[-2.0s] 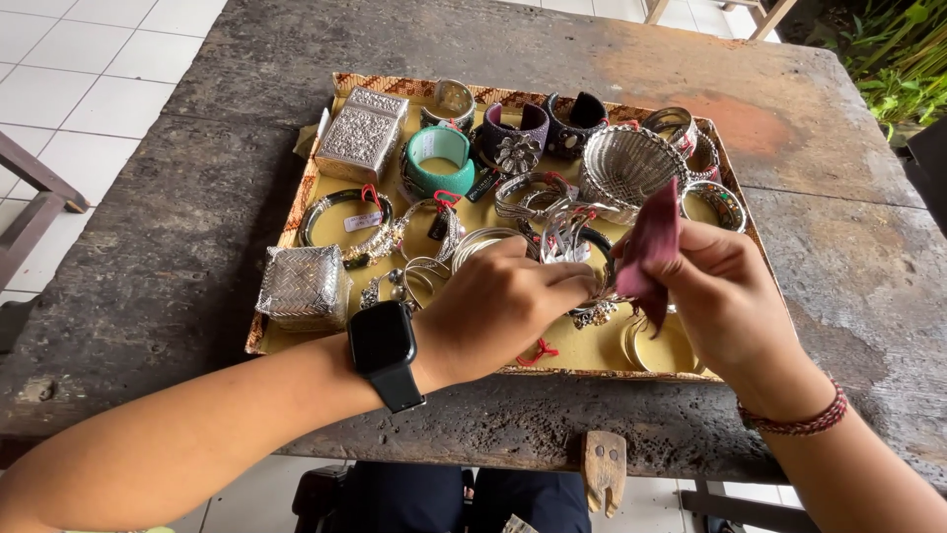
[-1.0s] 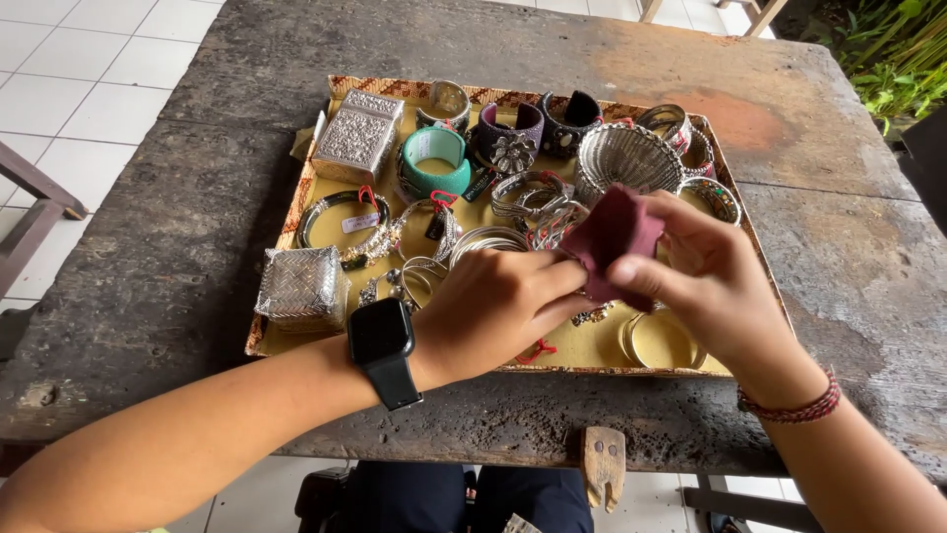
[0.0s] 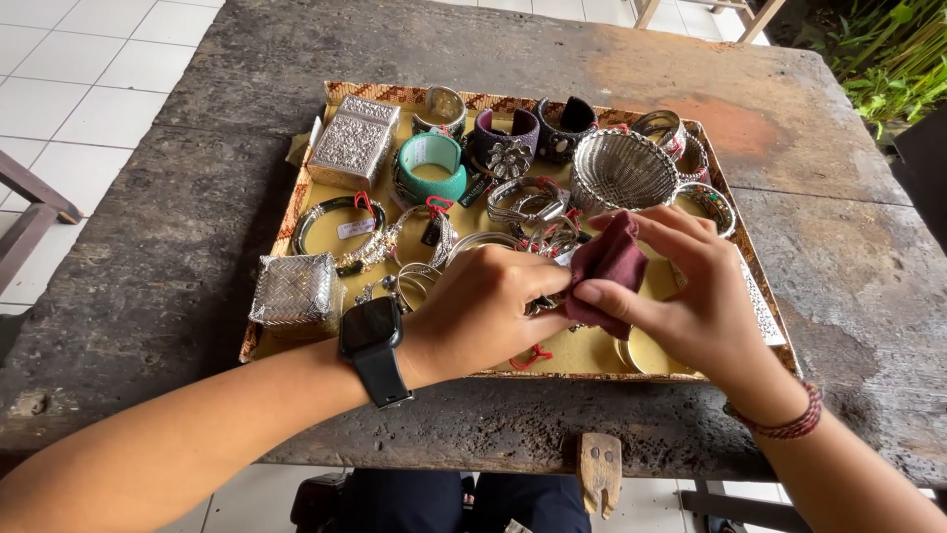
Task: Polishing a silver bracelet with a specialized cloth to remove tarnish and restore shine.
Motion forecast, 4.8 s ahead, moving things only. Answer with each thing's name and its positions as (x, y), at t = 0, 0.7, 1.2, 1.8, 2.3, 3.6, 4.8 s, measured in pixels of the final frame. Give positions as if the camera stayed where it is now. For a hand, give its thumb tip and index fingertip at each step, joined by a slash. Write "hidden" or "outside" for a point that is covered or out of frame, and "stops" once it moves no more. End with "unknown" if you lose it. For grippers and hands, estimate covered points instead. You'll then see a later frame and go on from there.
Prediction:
maroon polishing cloth: (607, 271) (598, 265) (633, 243) (641, 287) (663, 219) (680, 257) (664, 263)
woven silver cuff bracelet: (559, 255) (553, 250) (591, 273) (592, 256) (603, 267) (598, 247) (575, 241)
left hand: (583, 310)/(556, 306) (573, 304)/(543, 311) (591, 329)/(596, 291) (583, 317)/(597, 285) (591, 319)/(584, 288) (582, 309)/(594, 267) (575, 289)/(586, 276)
right hand: (581, 292)/(589, 233) (591, 296)/(602, 217) (636, 254)/(608, 251) (632, 286)/(610, 232) (648, 241)/(638, 268) (646, 289)/(626, 223) (626, 260)/(619, 250)

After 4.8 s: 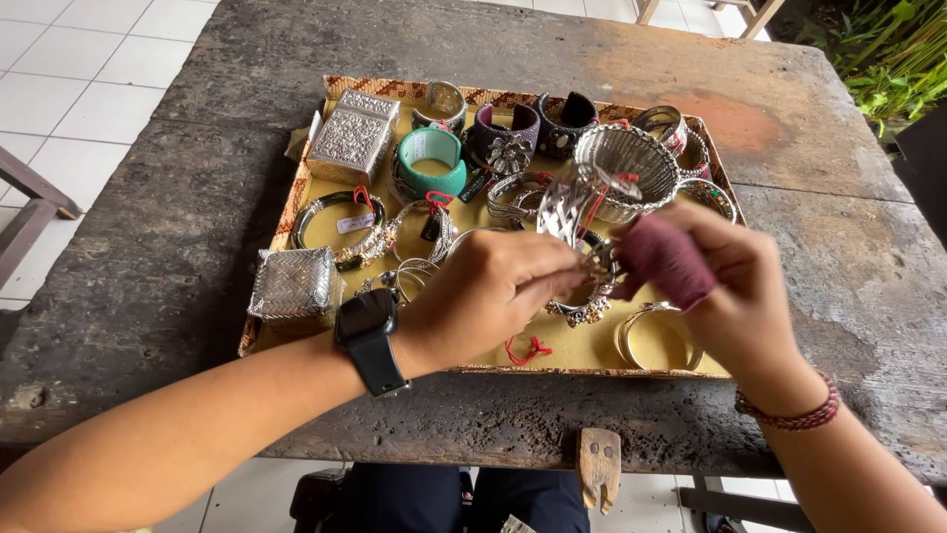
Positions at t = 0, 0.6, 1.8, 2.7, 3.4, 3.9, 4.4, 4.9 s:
maroon polishing cloth: (666, 259) (707, 265) (633, 276) (639, 272) (667, 248) (635, 274) (632, 278) (633, 287)
woven silver cuff bracelet: (577, 237) (576, 208) (571, 220) (573, 220) (573, 222) (570, 218) (569, 225) (572, 226)
left hand: (576, 285)/(588, 272) (579, 265)/(582, 259) (578, 282)/(591, 258) (580, 276)/(586, 257) (579, 271)/(583, 264) (575, 273)/(586, 261) (573, 290)/(587, 267) (573, 291)/(588, 273)
right hand: (628, 256)/(621, 246) (677, 272)/(672, 249) (621, 247)/(619, 265) (629, 250)/(620, 263) (650, 223)/(631, 229) (635, 261)/(625, 240) (619, 269)/(627, 276) (616, 276)/(645, 288)

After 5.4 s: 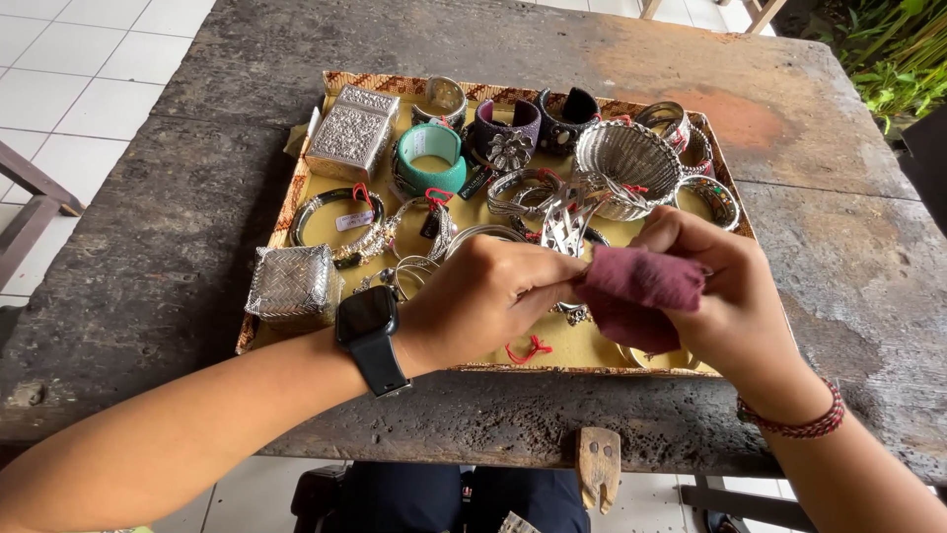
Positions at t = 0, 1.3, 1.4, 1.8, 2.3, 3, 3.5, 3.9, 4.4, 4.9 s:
maroon polishing cloth: (639, 292) (621, 277) (622, 278) (619, 283) (619, 290) (623, 283) (623, 286) (616, 284) (637, 275) (637, 274)
left hand: (573, 291)/(592, 270) (567, 265)/(561, 276) (567, 264)/(567, 269) (565, 275)/(563, 286) (566, 277)/(556, 291) (574, 287)/(574, 284) (563, 280)/(580, 282) (577, 262)/(549, 281) (579, 270)/(584, 265) (576, 283)/(576, 277)
right hand: (610, 282)/(644, 290) (616, 271)/(618, 242) (614, 264)/(616, 253) (602, 267)/(613, 269) (607, 269)/(622, 282) (613, 262)/(625, 286) (611, 268)/(625, 267) (607, 280)/(616, 226) (635, 262)/(615, 223) (628, 262)/(614, 269)

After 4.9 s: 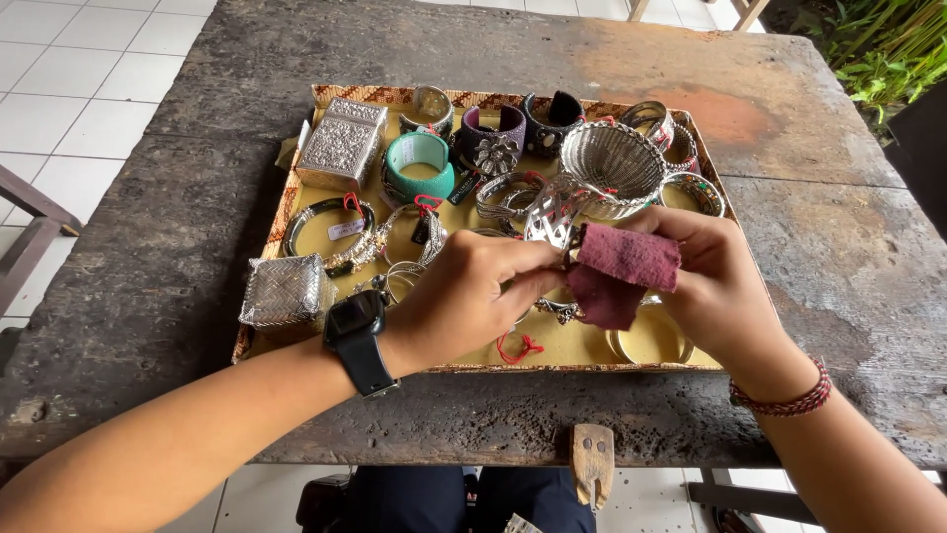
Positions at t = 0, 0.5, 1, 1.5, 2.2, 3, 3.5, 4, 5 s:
maroon polishing cloth: (618, 271) (601, 293) (612, 282) (607, 284) (609, 287) (597, 285) (605, 286) (597, 286) (596, 276)
left hand: (561, 283)/(561, 277) (550, 281)/(571, 275) (552, 281)/(568, 279) (549, 283)/(567, 278) (548, 274)/(563, 271) (554, 281)/(551, 285) (562, 264)/(531, 283) (559, 280)/(562, 270) (542, 273)/(539, 281)
right hand: (608, 260)/(597, 268) (586, 292)/(596, 274) (609, 272)/(607, 271) (604, 273)/(600, 286) (603, 286)/(594, 266) (592, 261)/(601, 275) (595, 268)/(582, 231) (596, 271)/(595, 264) (598, 249)/(592, 263)

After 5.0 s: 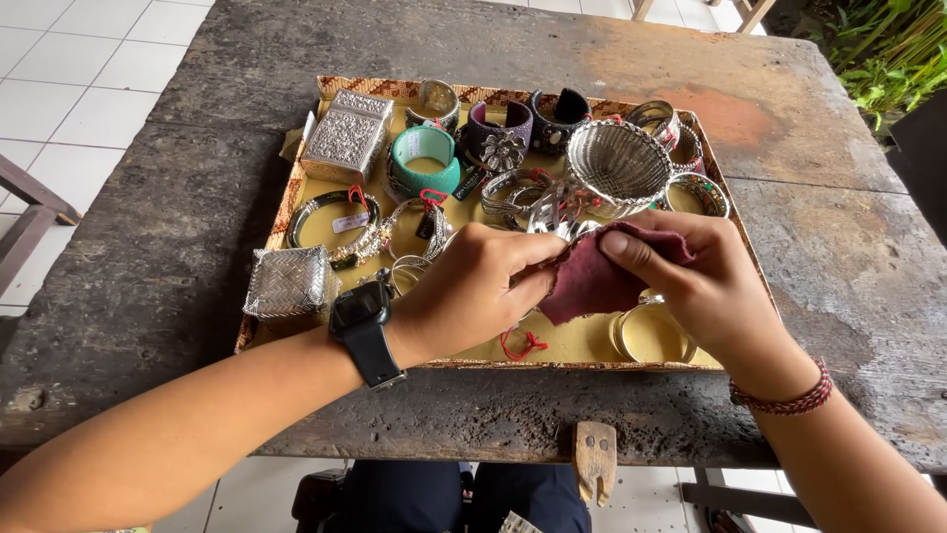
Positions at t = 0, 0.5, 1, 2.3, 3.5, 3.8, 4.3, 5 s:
maroon polishing cloth: (604, 274) (597, 285) (596, 287) (593, 268) (567, 246) (577, 244) (577, 249) (574, 241)
woven silver cuff bracelet: (565, 218) (563, 223) (568, 219) (576, 197) (543, 178) (552, 180) stops
left hand: (551, 269)/(548, 278) (537, 280)/(528, 290) (568, 278)/(566, 277) (552, 262)/(583, 221) (532, 233)/(533, 244) (544, 238)/(549, 242) (545, 243)/(537, 261) (529, 253)/(533, 260)
right hand: (607, 246)/(600, 260) (598, 260)/(621, 285) (603, 270)/(600, 270) (618, 240)/(613, 231) (568, 229)/(578, 201) (593, 227)/(579, 205) (584, 238)/(588, 186) (588, 213)/(573, 210)

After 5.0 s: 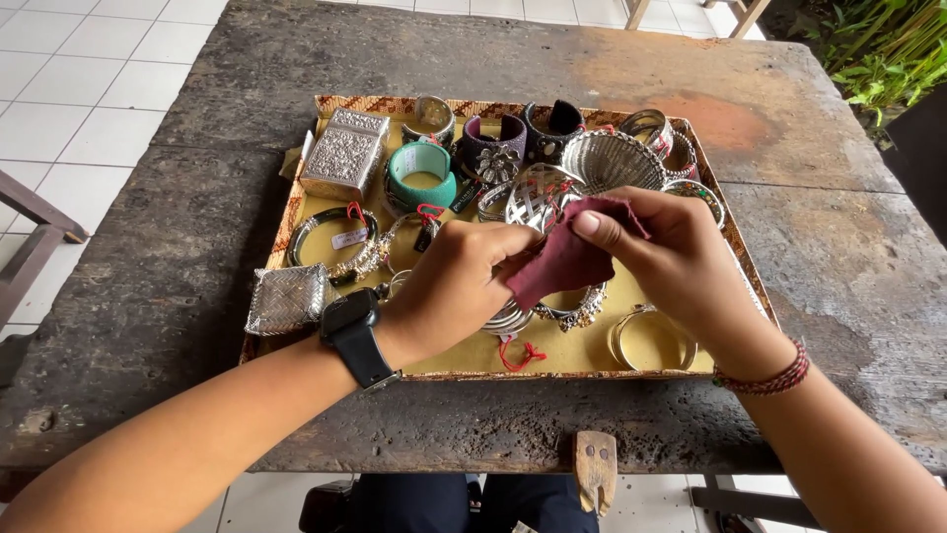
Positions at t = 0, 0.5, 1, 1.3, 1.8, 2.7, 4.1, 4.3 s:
maroon polishing cloth: (568, 253) (558, 274) (568, 271) (564, 259) (553, 275) (575, 257) (560, 262) (557, 260)
woven silver cuff bracelet: (545, 201) (547, 209) (547, 214) (545, 209) (550, 213) (563, 204) (555, 203) (548, 199)
left hand: (525, 266)/(528, 273) (525, 257)/(534, 267) (532, 269)/(530, 277) (511, 271)/(523, 281) (529, 267)/(516, 286) (539, 279)/(527, 278) (507, 264)/(516, 269) (509, 271)/(533, 249)
right hand: (580, 226)/(567, 223) (560, 255)/(607, 255) (564, 267)/(594, 257) (581, 223)/(584, 255) (564, 250)/(604, 259) (600, 216)/(575, 206) (578, 233)/(596, 265) (574, 229)/(584, 248)

